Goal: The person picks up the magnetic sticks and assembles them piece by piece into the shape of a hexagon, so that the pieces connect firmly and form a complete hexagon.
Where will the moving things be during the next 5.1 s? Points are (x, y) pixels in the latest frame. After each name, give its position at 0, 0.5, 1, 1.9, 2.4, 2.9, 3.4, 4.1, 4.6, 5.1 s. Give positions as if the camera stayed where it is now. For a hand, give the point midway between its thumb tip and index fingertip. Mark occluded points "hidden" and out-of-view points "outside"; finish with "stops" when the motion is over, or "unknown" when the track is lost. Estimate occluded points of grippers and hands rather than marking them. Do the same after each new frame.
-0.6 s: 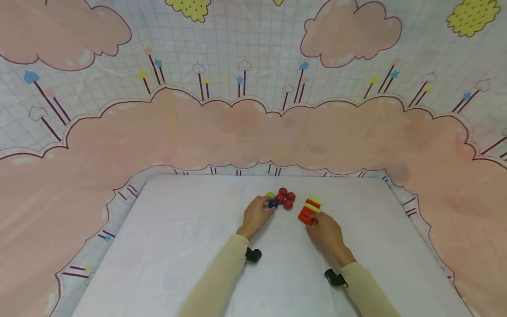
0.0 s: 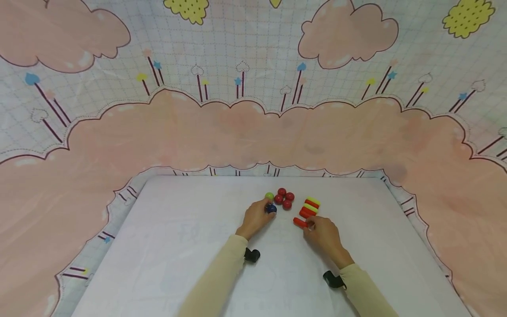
blue magnetic ball: (271, 209) (268, 212) (262, 216) (258, 226) (253, 230) (250, 233) stops
red magnetic stick: (300, 223) (295, 220) (286, 220) (273, 225) (267, 228) (264, 229) stops
left hand: (269, 208) (266, 212) (259, 217) (255, 226) (258, 229) stops
right hand: (299, 227) (294, 224) (287, 224) (273, 227) (268, 229) (275, 212) (281, 202) (280, 207) (282, 208) (281, 214)

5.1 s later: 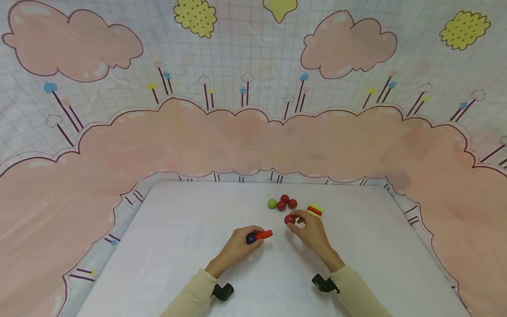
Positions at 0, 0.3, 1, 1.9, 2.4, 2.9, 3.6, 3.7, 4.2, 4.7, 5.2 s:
red magnetic stick: (264, 234) (265, 234) (266, 235) (258, 243) (254, 245) stops
red magnetic ball: (290, 220) (288, 225) (283, 228) (269, 236) (265, 239) stops
right hand: (283, 220) (281, 224) (277, 227) (267, 236) (283, 225) (299, 218) (307, 217) (309, 218) (308, 222) (308, 223) (307, 226)

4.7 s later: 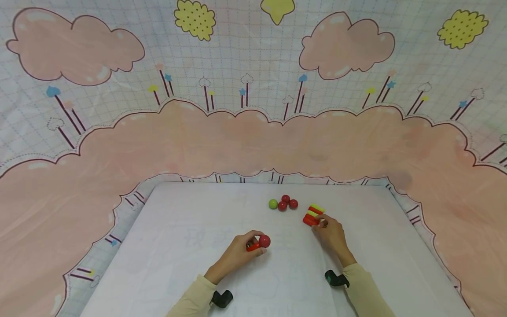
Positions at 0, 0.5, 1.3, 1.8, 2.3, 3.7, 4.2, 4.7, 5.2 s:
red magnetic ball: (265, 241) (265, 241) (263, 238) (264, 238) (266, 239) (255, 247) stops
red magnetic stick: (309, 223) (308, 224) (304, 219) (293, 227) (284, 234) (267, 243) stops
right hand: (309, 223) (308, 227) (303, 222) (293, 227) (284, 234) (273, 229) (283, 210) (288, 201) (288, 201)

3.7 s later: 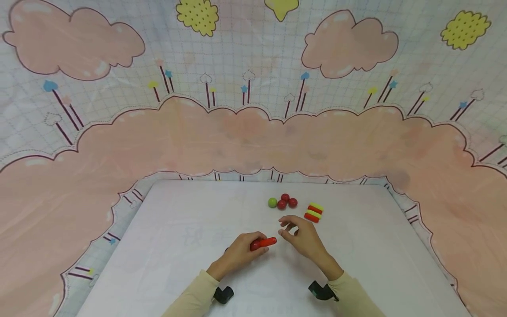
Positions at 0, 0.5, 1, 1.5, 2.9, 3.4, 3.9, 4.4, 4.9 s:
red magnetic ball: (293, 203) (293, 203) (293, 202) (293, 203) (293, 206) (288, 213) (284, 227) (283, 232) (277, 238)
right hand: (273, 227) (283, 209) (288, 200) (288, 200) (286, 205) (283, 214) (279, 227) (277, 233) (272, 239)

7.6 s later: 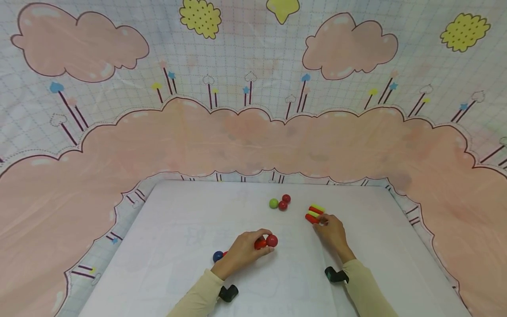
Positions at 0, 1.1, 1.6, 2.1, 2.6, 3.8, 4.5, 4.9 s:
blue magnetic ball: (218, 257) (217, 257) (218, 256) (218, 257) (218, 257) (209, 251) stops
red magnetic ball: (272, 240) (271, 240) (271, 240) (272, 240) (271, 241) (262, 245) stops
red magnetic stick: (312, 219) (312, 214) (307, 219) (299, 225) (292, 233) (274, 240) stops
right hand: (311, 222) (311, 218) (307, 222) (299, 227) (291, 233) (273, 239) (279, 223) (283, 213)

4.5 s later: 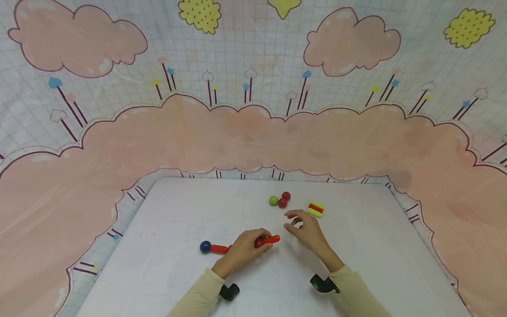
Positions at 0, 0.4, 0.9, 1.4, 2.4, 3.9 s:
red magnetic ball: (283, 203) (283, 203) (283, 203) (283, 203) (280, 205) (290, 215)
right hand: (279, 220) (283, 210) (281, 207) (278, 205) (276, 206) (284, 214)

